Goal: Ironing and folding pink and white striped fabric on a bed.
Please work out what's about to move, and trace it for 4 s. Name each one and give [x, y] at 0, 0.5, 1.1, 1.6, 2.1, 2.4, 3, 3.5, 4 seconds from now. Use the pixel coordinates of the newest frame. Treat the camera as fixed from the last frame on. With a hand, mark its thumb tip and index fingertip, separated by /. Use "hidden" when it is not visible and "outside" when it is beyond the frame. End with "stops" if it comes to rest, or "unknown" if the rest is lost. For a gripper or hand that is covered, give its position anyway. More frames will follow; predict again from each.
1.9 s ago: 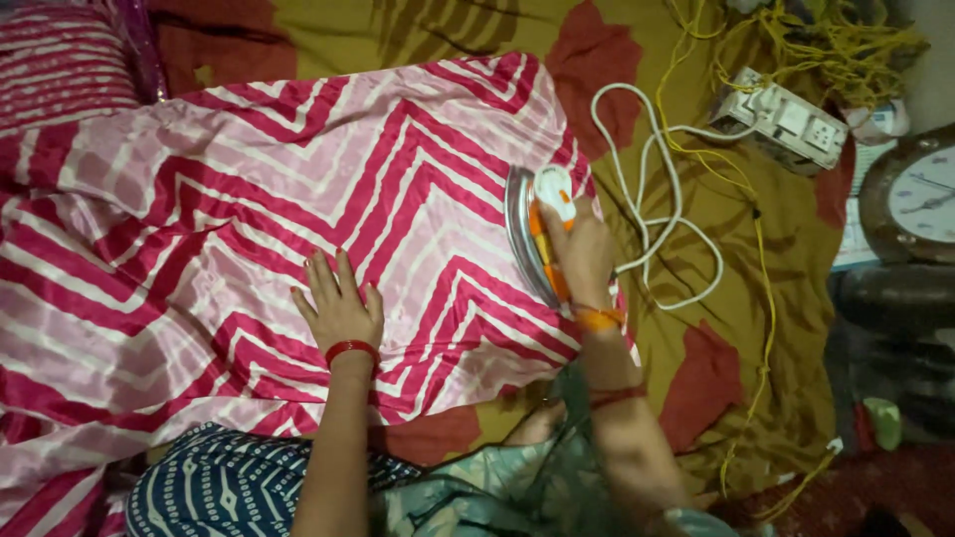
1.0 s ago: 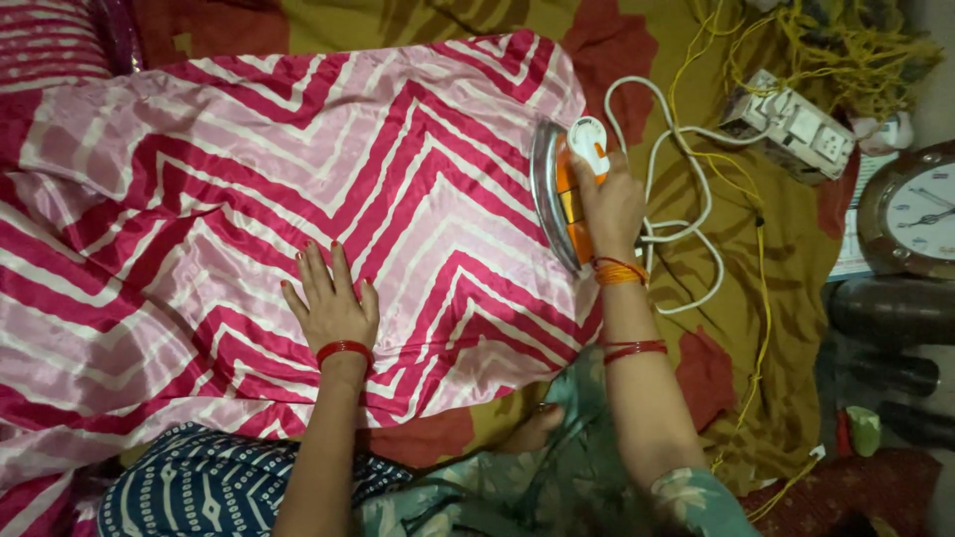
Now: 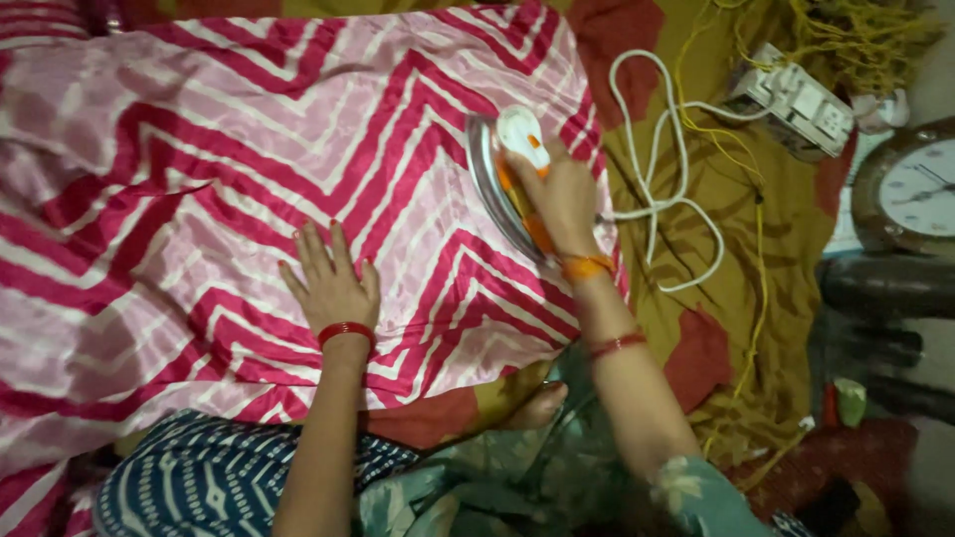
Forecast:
white and orange electric iron: [515, 179] [501, 217] [469, 240] [435, 185] [406, 282] [371, 221] [368, 260] [347, 269] [313, 253]
left hand: [367, 259]/[334, 222] [370, 265]/[337, 224] [331, 277]/[303, 238] [327, 282]/[299, 243] [325, 283]/[297, 244] [324, 287]/[297, 247] [306, 280]/[278, 243] [258, 289]/[213, 258] [254, 291]/[212, 260]
right hand: [509, 157]/[541, 148] [492, 202]/[522, 189] [456, 235]/[491, 219] [420, 172]/[460, 160] [386, 285]/[410, 244] [352, 220]/[386, 192] [345, 264]/[373, 225] [317, 280]/[341, 237] [276, 260]/[301, 216]

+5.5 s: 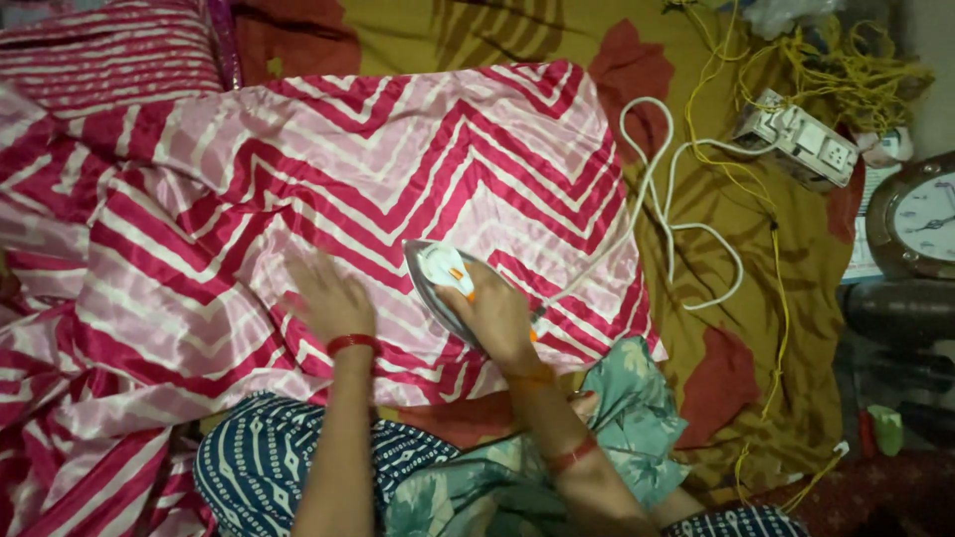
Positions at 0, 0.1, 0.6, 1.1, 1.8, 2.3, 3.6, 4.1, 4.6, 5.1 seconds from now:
white and orange electric iron: [454, 289] [467, 299] [480, 192] [493, 263] [517, 191] [546, 262] [564, 283] [541, 197] [507, 246] [484, 253]
left hand: [351, 275]/[315, 248] [395, 276]/[371, 241] [425, 275]/[402, 238] [422, 278]/[400, 240] [423, 283]/[408, 245] [421, 282]/[407, 246] [423, 284]/[409, 247] [421, 284]/[407, 247] [421, 287]/[406, 250] [422, 296]/[408, 257]
right hand: [438, 288]/[462, 263] [452, 294]/[480, 275] [467, 176]/[500, 169] [483, 254]/[512, 238] [507, 179]/[540, 176] [541, 247]/[570, 242] [560, 279]/[585, 259] [533, 184]/[567, 177] [495, 242]/[522, 219] [474, 250]/[501, 232]

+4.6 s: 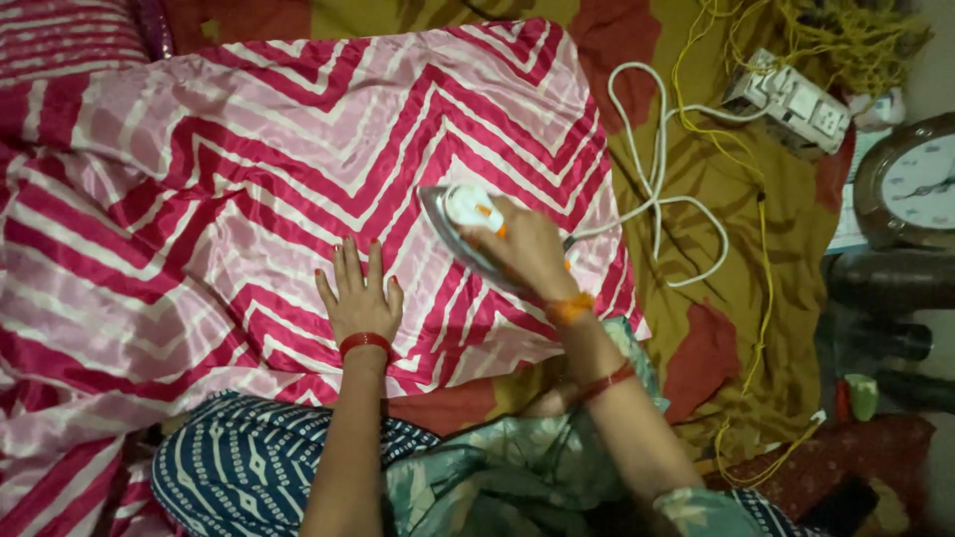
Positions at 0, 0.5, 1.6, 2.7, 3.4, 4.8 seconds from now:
white and orange electric iron: [477, 233] [454, 241] [435, 280] [435, 285] [420, 198] [478, 221]
left hand: [391, 279]/[373, 241] [393, 288]/[376, 249] [384, 291]/[357, 254] stops
right hand: [465, 229]/[492, 202] [442, 239]/[470, 217] [417, 277]/[442, 253] [418, 283]/[446, 257] [405, 187]/[439, 177] [466, 207]/[501, 194]

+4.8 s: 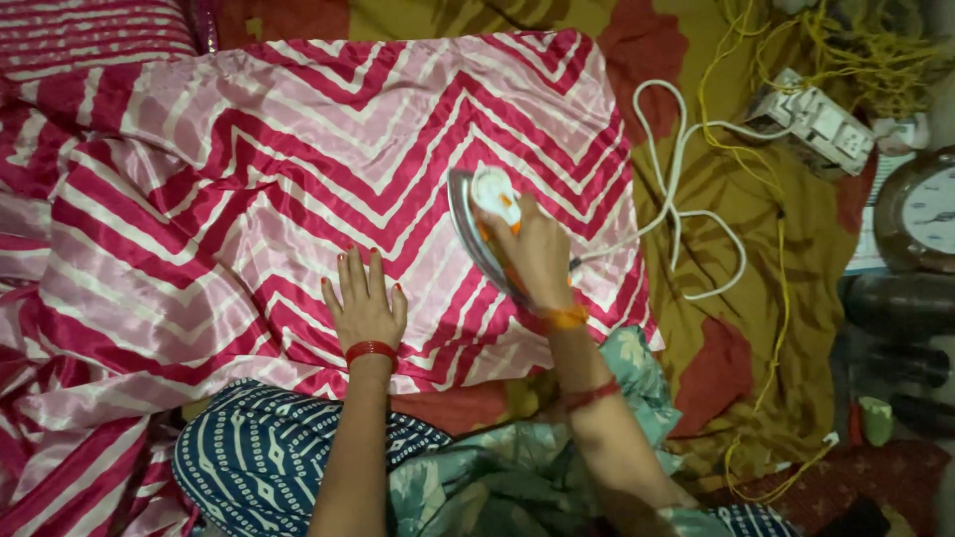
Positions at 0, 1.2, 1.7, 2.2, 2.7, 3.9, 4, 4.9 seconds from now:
white and orange electric iron: [494, 228] [540, 211] [568, 266] [622, 192] [586, 257] [490, 270] [482, 276] [448, 240]
right hand: [483, 214]/[518, 202] [537, 192]/[569, 185] [568, 256]/[601, 252] [626, 164]/[656, 172] [589, 236]/[618, 234] [479, 264]/[501, 241] [470, 275]/[495, 252] [430, 234]/[462, 212]

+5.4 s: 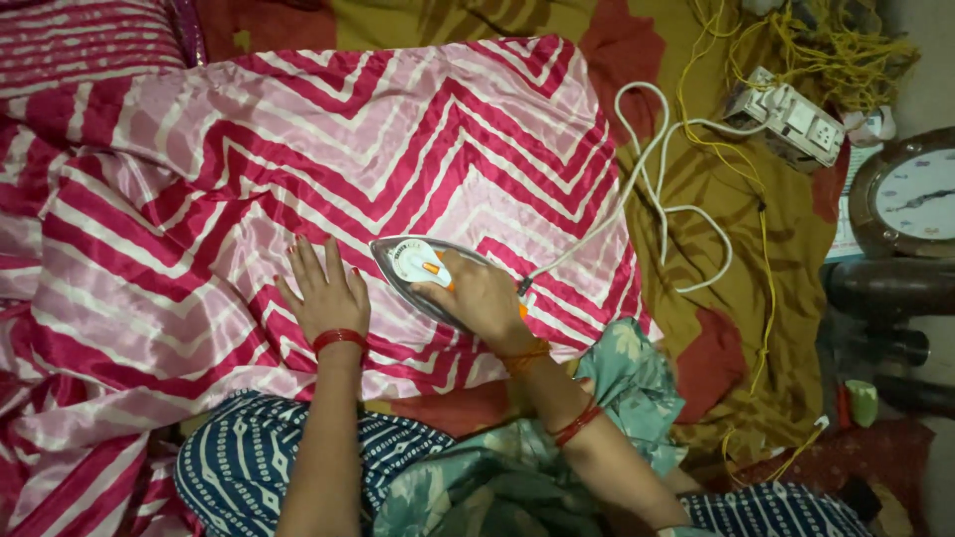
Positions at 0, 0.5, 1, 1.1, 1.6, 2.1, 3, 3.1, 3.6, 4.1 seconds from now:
white and orange electric iron: [433, 279] [403, 216] [516, 269] [527, 266] [530, 296] [552, 319] [598, 338] [592, 341] [541, 363] [576, 346]
left hand: [353, 270]/[329, 236] [359, 271]/[335, 236] [476, 345]/[473, 339] [481, 372]/[477, 367] [454, 374]/[455, 370] [457, 395]/[458, 391] [456, 383]/[455, 306] [444, 392]/[452, 310] [427, 392]/[440, 305] [413, 385]/[411, 295]
right hand: [413, 283]/[437, 252] [389, 214]/[414, 187] [508, 268]/[530, 243] [519, 263]/[546, 244] [523, 298]/[540, 267] [555, 329]/[554, 293] [605, 374]/[596, 347] [597, 380]/[587, 350] [544, 404]/[538, 374] [579, 386]/[577, 359]

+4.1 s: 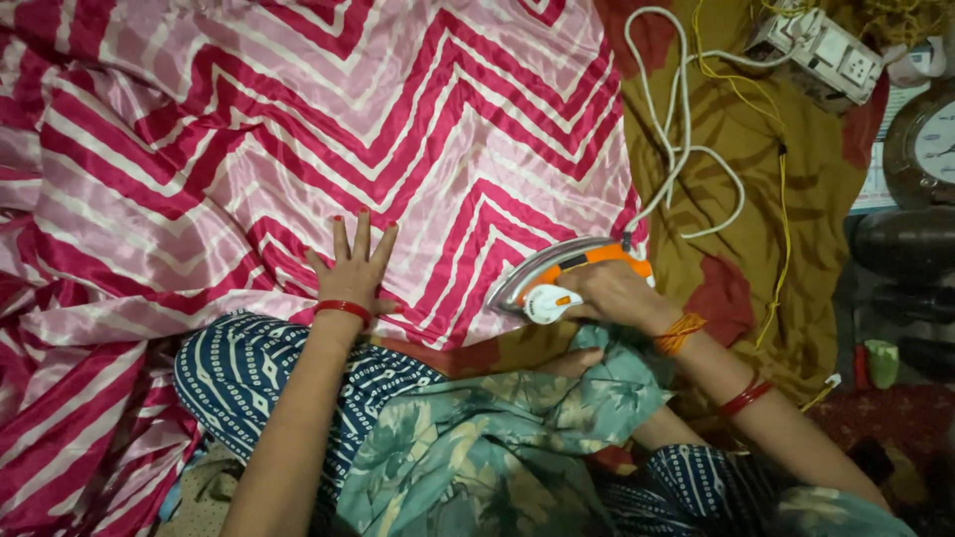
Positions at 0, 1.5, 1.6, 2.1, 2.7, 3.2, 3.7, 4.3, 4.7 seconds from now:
white and orange electric iron: [561, 277] [566, 168] [556, 194] [510, 164] [465, 207] [443, 129] [476, 207] [472, 121] [504, 194]
left hand: [396, 315]/[394, 224] [439, 242]/[426, 202] [413, 228]/[393, 190] [393, 227]/[370, 187] stops
right hand: [562, 318]/[562, 292] [557, 150]/[589, 146] [544, 177]/[576, 167] [499, 155]/[532, 143] [450, 203]/[476, 172] [431, 118]/[464, 112] [470, 197]/[493, 185] [461, 103]/[493, 95] [497, 173]/[527, 164]

